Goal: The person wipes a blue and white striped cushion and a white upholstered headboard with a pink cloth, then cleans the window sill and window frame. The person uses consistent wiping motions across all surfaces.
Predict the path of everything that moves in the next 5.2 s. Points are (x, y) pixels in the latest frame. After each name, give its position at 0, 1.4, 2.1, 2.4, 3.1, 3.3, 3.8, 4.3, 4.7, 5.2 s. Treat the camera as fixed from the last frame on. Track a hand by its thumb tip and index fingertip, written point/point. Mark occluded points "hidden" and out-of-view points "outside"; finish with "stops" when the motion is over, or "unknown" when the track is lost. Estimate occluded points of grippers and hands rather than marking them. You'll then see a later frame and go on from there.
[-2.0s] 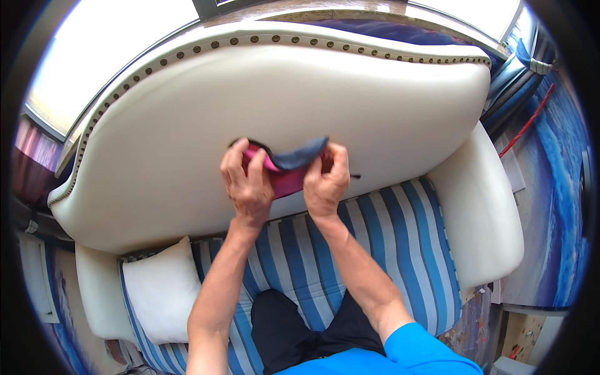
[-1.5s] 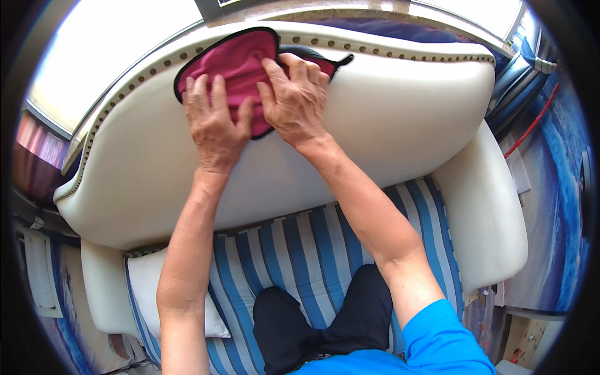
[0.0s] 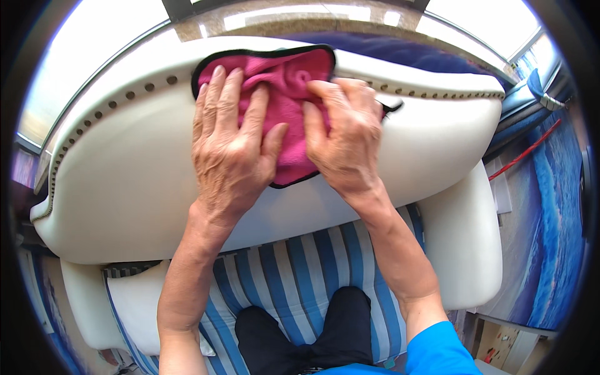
pink and grey cleaning cloth: (279, 108) (392, 100) (413, 102) (449, 98) (474, 100) (461, 121) (405, 159) (450, 137) (470, 135) (464, 155)
left hand: (277, 123)/(262, 88) (380, 106)/(383, 76) (395, 107)/(405, 84) (436, 102)/(441, 81) (465, 100)/(470, 81) (448, 117)/(455, 99) (371, 175)/(396, 153) (432, 165)/(448, 134) (468, 150)/(482, 124) (461, 173)/(472, 160)
right hand: (311, 106)/(313, 87) (405, 105)/(404, 82) (427, 102)/(426, 86) (457, 98)/(460, 83) (480, 116)/(486, 109) (465, 141)/(478, 130) (410, 179)/(433, 159) (451, 140)/(470, 134) (480, 130)/(483, 129) (457, 168)/(461, 163)

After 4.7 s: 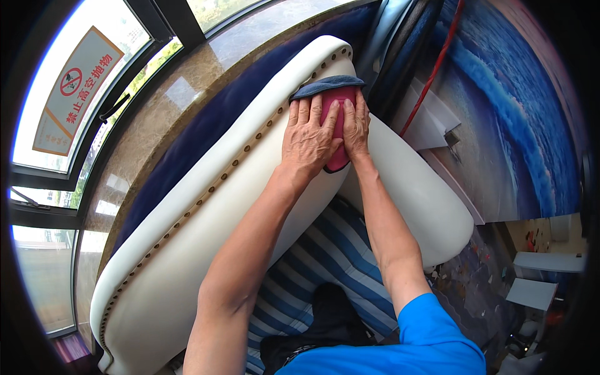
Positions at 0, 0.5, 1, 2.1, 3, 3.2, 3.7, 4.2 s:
pink and grey cleaning cloth: (335, 117) (343, 139) (300, 206) (299, 219) (312, 213) (285, 241) (265, 257) (226, 253)
left hand: (337, 140)/(337, 101) (340, 172)/(348, 147) (285, 236)/(293, 217) (290, 246)/(293, 231) (296, 242)/(296, 229) (274, 265)/(273, 252) (253, 284)/(246, 271) (227, 269)/(208, 263)
right hand: (346, 101)/(357, 88) (347, 152)/(356, 137) (296, 218)/(314, 195) (292, 225)/(298, 215) (298, 216)/(291, 210) (281, 241)/(270, 234) (264, 249)/(278, 232) (229, 252)/(223, 233)

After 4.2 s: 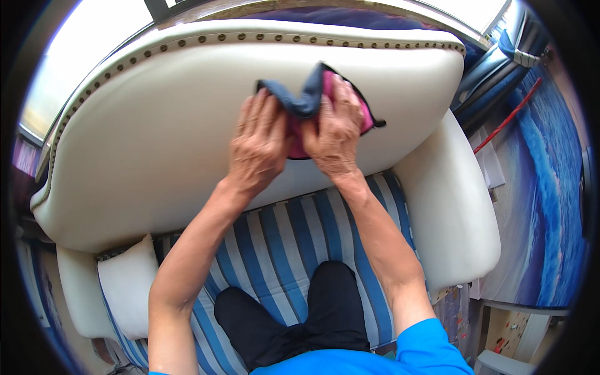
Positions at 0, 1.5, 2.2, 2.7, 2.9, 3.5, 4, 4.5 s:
pink and grey cleaning cloth: (306, 111) (288, 167) (258, 189) (237, 51) (194, 47) (329, 51) (289, 51) (248, 56)
left hand: (287, 133)/(283, 102) (271, 189)/(272, 178) (242, 198)/(242, 185) (229, 66)/(215, 42) (187, 56)/(175, 32) (326, 68)/(310, 46) (286, 70)/(279, 40) (247, 74)/(239, 39)
right hand: (309, 114)/(320, 90) (302, 182)/(297, 159) (274, 185)/(279, 176) (263, 40)/(262, 32) (204, 29)/(209, 26) (336, 33)/(345, 40) (292, 44)/(296, 37) (250, 44)/(255, 41)

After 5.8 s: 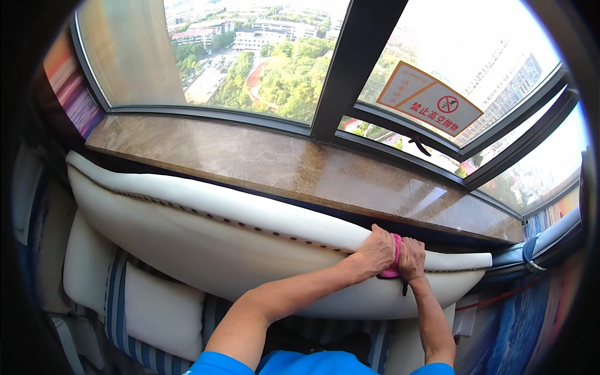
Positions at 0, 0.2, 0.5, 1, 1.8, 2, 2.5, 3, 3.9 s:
pink and grey cleaning cloth: (395, 255) (400, 259) (412, 263) (457, 263) (468, 270) (461, 282) (443, 295) (443, 289) (433, 316)
left hand: (389, 251)/(384, 239) (393, 260)/(391, 240) (403, 270)/(407, 243) (448, 269)/(455, 248) (467, 280)/(475, 273) (452, 298)/(462, 290) (432, 314)/(433, 306) (434, 309)/(436, 303) (417, 327)/(429, 318)
right hand: (400, 243)/(400, 245) (407, 248)/(408, 247) (421, 253)/(424, 250) (468, 251)/(471, 247) (466, 280)/(460, 280) (450, 292)/(446, 291) (441, 300)/(445, 298) (445, 291)/(448, 285) (440, 317)/(444, 314)

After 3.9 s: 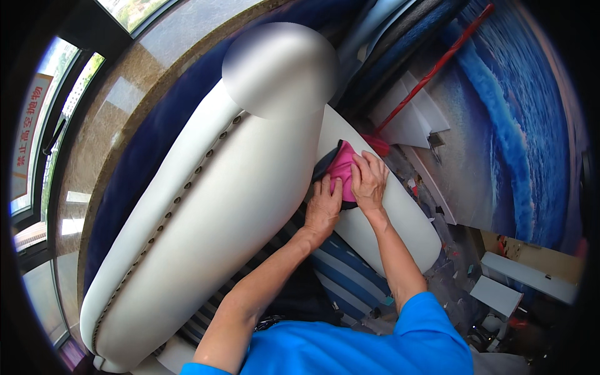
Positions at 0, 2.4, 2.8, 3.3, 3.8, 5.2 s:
pink and grey cleaning cloth: (341, 172) (91, 188) (124, 125) (214, 27) outside (94, 185)
left hand: (331, 205)/(337, 180) (110, 211)/(85, 195) (143, 156)/(114, 121) (224, 62)/(207, 15) (275, 25)/outside (117, 212)/(82, 183)
right hand: (354, 165)/(357, 155) (94, 173)/(92, 158) (126, 102)/(127, 87) (219, 4)/outside outside (86, 177)/(84, 151)

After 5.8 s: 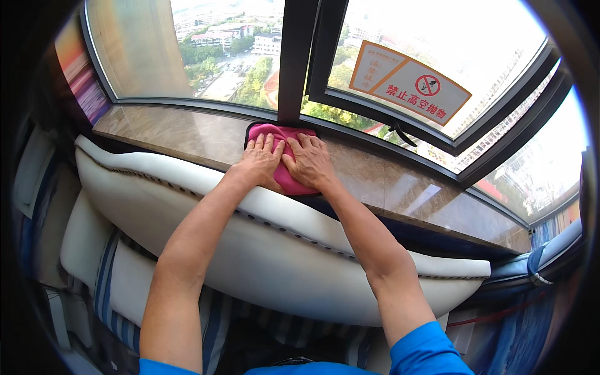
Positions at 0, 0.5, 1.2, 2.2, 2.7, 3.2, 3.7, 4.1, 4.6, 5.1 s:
pink and grey cleaning cloth: (283, 157) (366, 182) (400, 195) (245, 141) (221, 135) (240, 147) (228, 145) (218, 141) (198, 141) (162, 131)
left hand: (279, 195)/(280, 141) (356, 215)/(364, 171) (375, 217)/(400, 189) (237, 174)/(245, 130) (215, 168)/(226, 126) (225, 179)/(239, 130) (212, 174)/(223, 127) (214, 175)/(219, 128) (188, 171)/(195, 127) (158, 157)/(161, 118)
right hand: (284, 158)/(290, 138) (371, 196)/(375, 176) (396, 223)/(408, 194) (248, 175)/(251, 131) (229, 169)/(227, 130) (240, 183)/(247, 137) (228, 178)/(234, 138) (216, 173)/(222, 131) (203, 172)/(205, 133) (163, 158)/(167, 123)

